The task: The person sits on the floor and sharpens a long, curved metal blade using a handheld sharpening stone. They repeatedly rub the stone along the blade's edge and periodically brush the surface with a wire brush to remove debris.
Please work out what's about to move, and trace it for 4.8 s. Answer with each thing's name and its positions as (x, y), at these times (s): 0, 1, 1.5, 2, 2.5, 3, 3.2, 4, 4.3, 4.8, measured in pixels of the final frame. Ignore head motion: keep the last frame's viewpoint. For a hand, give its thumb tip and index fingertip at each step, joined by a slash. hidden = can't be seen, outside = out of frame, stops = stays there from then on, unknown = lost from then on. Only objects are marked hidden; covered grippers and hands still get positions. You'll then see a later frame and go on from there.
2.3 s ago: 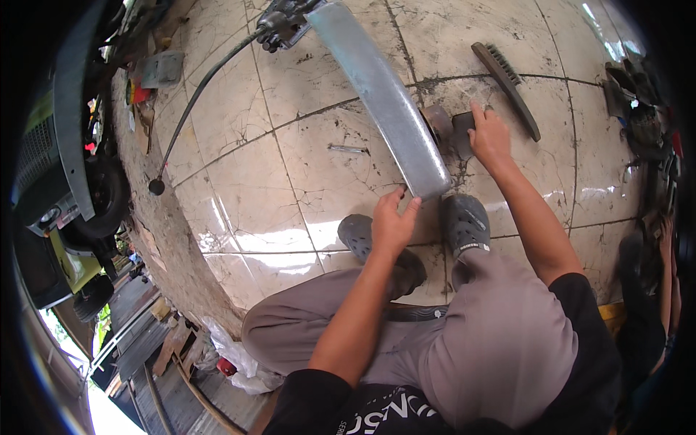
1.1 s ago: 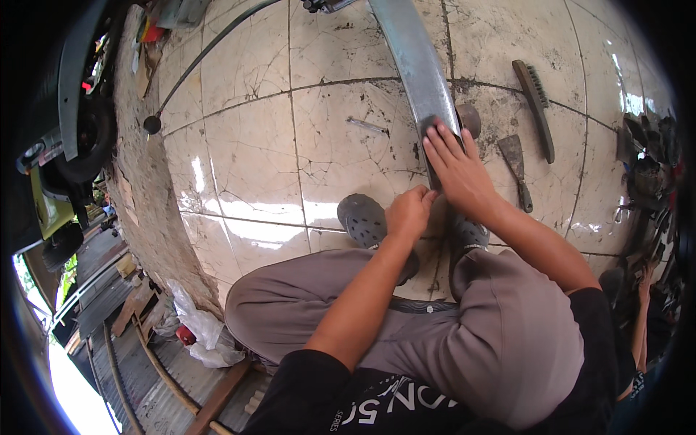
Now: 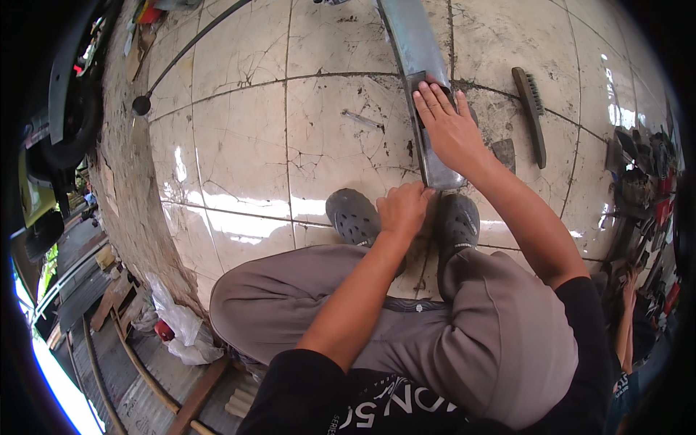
dark gray abrasive pad: (423, 88) (430, 91) (430, 91) (429, 85) (430, 87) (427, 76) (438, 130) (427, 78) (437, 136) (436, 136)
right hand: (437, 129)/(423, 97) (435, 127)/(421, 97) (439, 130)/(421, 98) (433, 125)/(421, 94) (432, 130)/(421, 98) (429, 120)/(419, 88) (436, 168)/(426, 135) (428, 125)/(417, 93) (437, 177)/(426, 146) (438, 176)/(426, 145)

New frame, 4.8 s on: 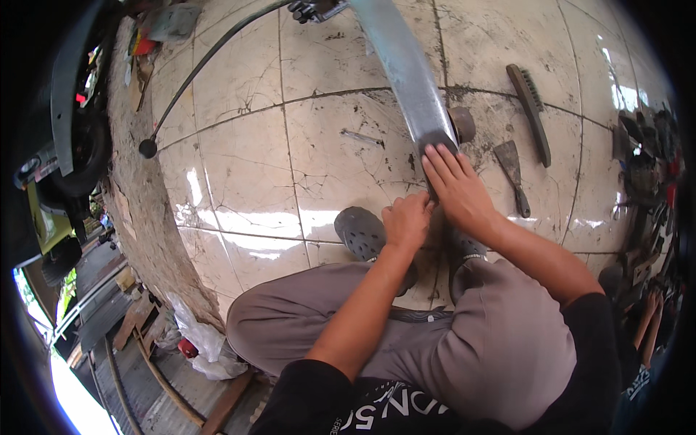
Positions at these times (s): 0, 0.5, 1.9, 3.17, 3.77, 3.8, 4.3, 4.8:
dark gray abrasive pad: (437, 146) (441, 155) (429, 144) (430, 122) (427, 95) (421, 89) (429, 82) (431, 94)
right hand: (443, 187)/(428, 157) (444, 193)/(430, 166) (430, 183)/(419, 154) (442, 164)/(419, 134) (442, 144)/(420, 113) (439, 134)/(417, 103) (445, 128)/(420, 95) (446, 133)/(422, 103)

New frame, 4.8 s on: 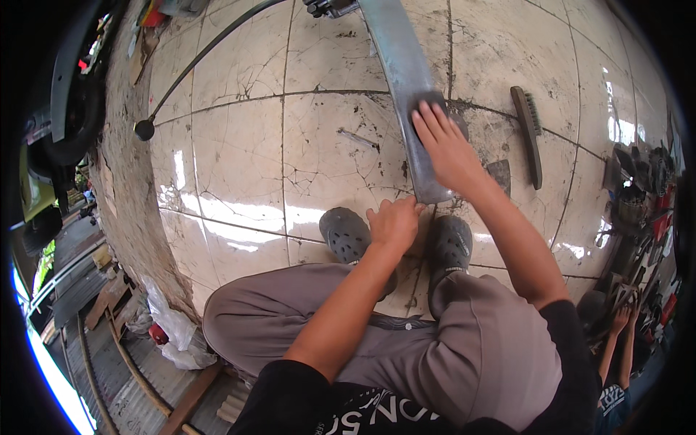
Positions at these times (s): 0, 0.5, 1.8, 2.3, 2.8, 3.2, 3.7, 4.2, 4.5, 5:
dark gray abrasive pad: (427, 105) (420, 129) (403, 112) (398, 105) (401, 97) (407, 130) (427, 158) (418, 144) (422, 134) (434, 144)
left hand: (421, 207)/(410, 210) (416, 207)/(406, 209) (415, 209)/(410, 203) (417, 212)/(414, 200) (422, 209)/(417, 206) (417, 206)/(416, 199) (396, 126)/(394, 129) (381, 121)/(373, 122) (332, 59)/(326, 49) (386, 114)/(383, 113)
right hand: (438, 145)/(418, 113) (427, 171)/(412, 140) (420, 152)/(396, 123) (417, 144)/(394, 117) (414, 134)/(393, 105) (421, 167)/(401, 137) (440, 197)/(423, 169) (431, 184)/(410, 156) (459, 176)/(421, 149) (447, 190)/(427, 152)

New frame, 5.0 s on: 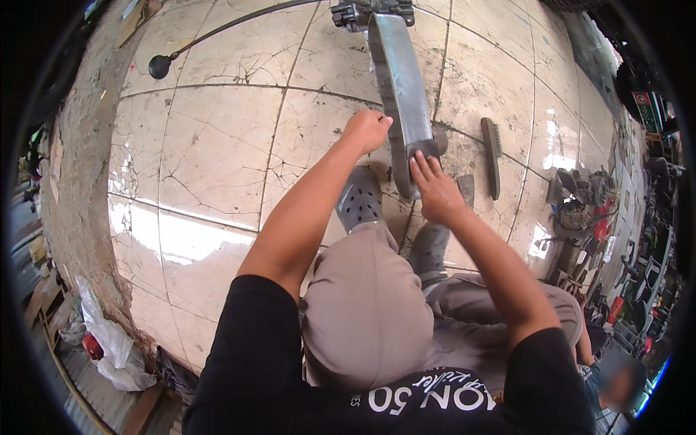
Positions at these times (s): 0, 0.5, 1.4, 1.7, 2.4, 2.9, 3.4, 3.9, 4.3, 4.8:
dark gray abrasive pad: (422, 153) (418, 157) (415, 142) (419, 141) (420, 144) (421, 118) (425, 108) (423, 98) (423, 104) (425, 110)
left hand: (391, 121)/(383, 121) (399, 118)/(391, 118) (390, 121)/(358, 88) (390, 93)/(386, 69) (383, 102)/(383, 76) unknown
right hand: (429, 194)/(415, 160) (404, 200)/(411, 161) (392, 178)/(407, 147) (397, 179)/(409, 149) (398, 179)/(409, 150) (397, 146)/(411, 120) (402, 136)/(413, 111) (400, 127)/(413, 101) (401, 132)/(411, 105) (404, 140)/(414, 112)

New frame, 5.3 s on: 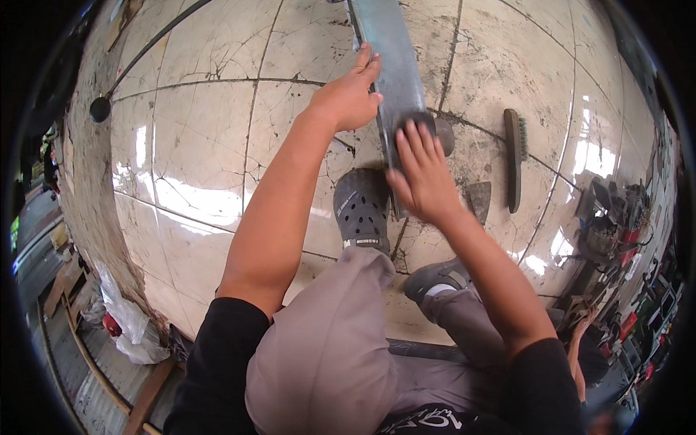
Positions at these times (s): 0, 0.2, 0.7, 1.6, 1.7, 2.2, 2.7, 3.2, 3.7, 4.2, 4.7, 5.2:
dark gray abrasive pad: (415, 126) (417, 116) (420, 91) (422, 146) (422, 152) (425, 181) (425, 184) (412, 168) (412, 164) (418, 186) (414, 164) (422, 180)
left hand: (375, 96)/(375, 58) (379, 93)/(381, 56) (376, 91)/(377, 54) (373, 89)/(373, 53) (369, 89)/(370, 51) (372, 92)/(371, 54) (375, 92)/(375, 54) (369, 85)/(367, 54) (370, 87)/(375, 55) (374, 84)/(378, 58) stops

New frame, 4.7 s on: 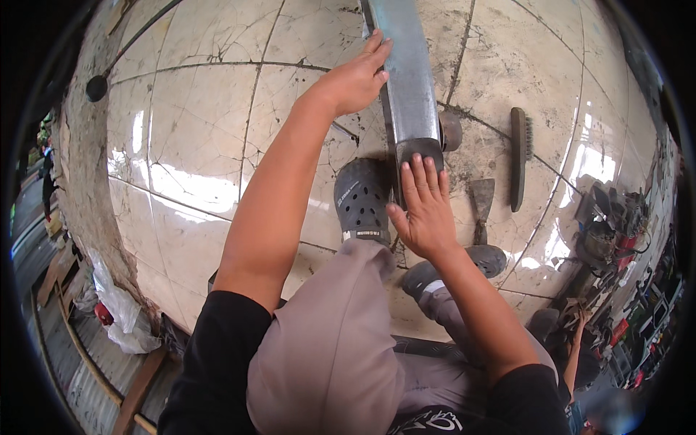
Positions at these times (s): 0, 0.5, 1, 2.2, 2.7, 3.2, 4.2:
dark gray abrasive pad: (420, 156) (427, 173) (442, 174) (443, 183) (438, 149) (440, 113) (438, 93)
right hand: (390, 199)/(406, 159) (391, 211)/(412, 173) (399, 198)/(432, 172) (404, 210)/(438, 180) (396, 191)/(426, 153) (391, 159)/(423, 119) (391, 136)/(422, 97)

